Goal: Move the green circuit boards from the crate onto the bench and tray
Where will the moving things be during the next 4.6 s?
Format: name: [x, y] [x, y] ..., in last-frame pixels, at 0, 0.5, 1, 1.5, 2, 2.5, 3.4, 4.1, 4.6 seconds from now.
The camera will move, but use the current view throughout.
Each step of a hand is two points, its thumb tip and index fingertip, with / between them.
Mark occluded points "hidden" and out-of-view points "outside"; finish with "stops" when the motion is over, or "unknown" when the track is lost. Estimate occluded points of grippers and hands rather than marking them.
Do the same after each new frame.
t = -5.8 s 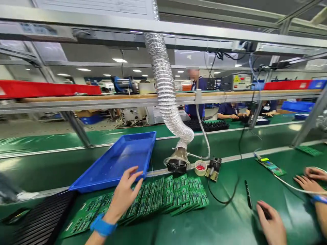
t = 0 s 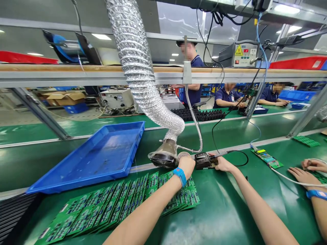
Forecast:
stack of green circuit boards: [92, 211] [92, 211] [92, 211] [96, 210] [117, 209] [153, 203] [156, 200] [154, 199] [156, 196]
stack of green circuit boards: [151, 189] [151, 189] [151, 189] [150, 192] [161, 192] [188, 192] [191, 190] [195, 188] [205, 187]

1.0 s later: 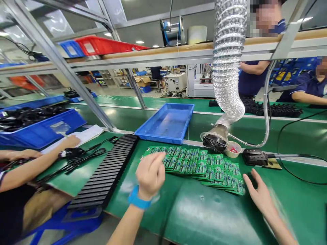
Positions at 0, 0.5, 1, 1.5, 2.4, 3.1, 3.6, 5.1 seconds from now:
stack of green circuit boards: [169, 160] [169, 159] [182, 165] [210, 174] [213, 172] [213, 170] [216, 169] [206, 173]
stack of green circuit boards: [204, 165] [200, 165] [211, 169] [238, 181] [243, 181] [247, 181] [259, 186] [243, 181]

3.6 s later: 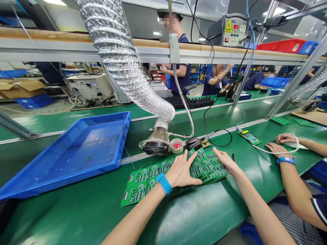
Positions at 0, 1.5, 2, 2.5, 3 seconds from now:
stack of green circuit boards: [151, 180] [154, 184] [152, 185] [161, 182] [160, 183]
stack of green circuit boards: [197, 167] [187, 170] [182, 171] [193, 168] [192, 168]
left hand: [201, 185]/[195, 152] [131, 219]/[139, 173] [136, 211]/[134, 174] [144, 222]/[151, 173] [143, 213]/[145, 171]
right hand: [212, 148]/[209, 153] [206, 155]/[210, 150] [182, 164]/[193, 150] [164, 169]/[179, 152] [160, 171]/[168, 152]

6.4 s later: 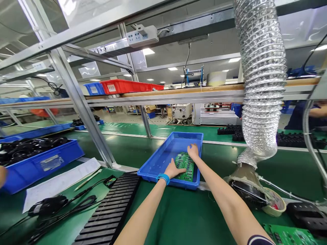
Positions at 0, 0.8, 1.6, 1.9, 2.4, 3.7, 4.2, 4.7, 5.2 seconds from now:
stack of green circuit boards: [289, 236] outside outside outside outside [249, 241] [184, 160] [184, 162] [183, 166]
left hand: [186, 170]/[174, 158] outside outside outside/[315, 243] outside outside/[233, 220] [193, 173]/[174, 153] [196, 172]/[176, 156] [189, 177]/[174, 158]
right hand: [187, 144]/[188, 143] outside outside outside outside [267, 242]/[255, 229] [188, 150]/[189, 156] [189, 151]/[188, 157] [190, 151]/[190, 158]

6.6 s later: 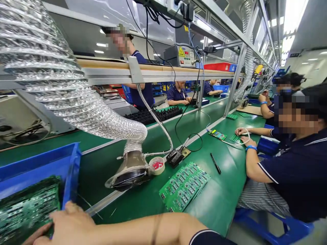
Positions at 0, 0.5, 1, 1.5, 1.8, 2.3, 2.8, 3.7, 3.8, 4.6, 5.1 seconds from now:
green circuit board: [185, 185] [185, 185] [185, 185] [185, 185] [183, 186] [179, 188] [149, 213] outside stops
green circuit board: hidden hidden hidden hidden hidden hidden [176, 194] [150, 214] outside stops
green circuit board: hidden hidden hidden hidden hidden hidden hidden [174, 195] [171, 198] [149, 223] [145, 223]

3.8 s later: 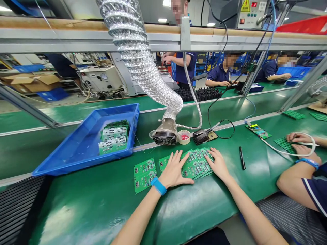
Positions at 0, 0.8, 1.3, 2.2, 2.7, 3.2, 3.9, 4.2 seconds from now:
green circuit board: [188, 165] [169, 172] [167, 171] [161, 168] stops
left hand: [193, 185]/[188, 154] [168, 188]/[169, 159] [165, 185]/[166, 159] [192, 181]/[187, 155] unknown
right hand: [206, 156]/[207, 152] [205, 157]/[206, 152] [208, 156]/[207, 153] [213, 155]/[211, 154] [211, 155]/[209, 153] [213, 155]/[211, 152] [219, 153]/[217, 149] [218, 152]/[218, 147]

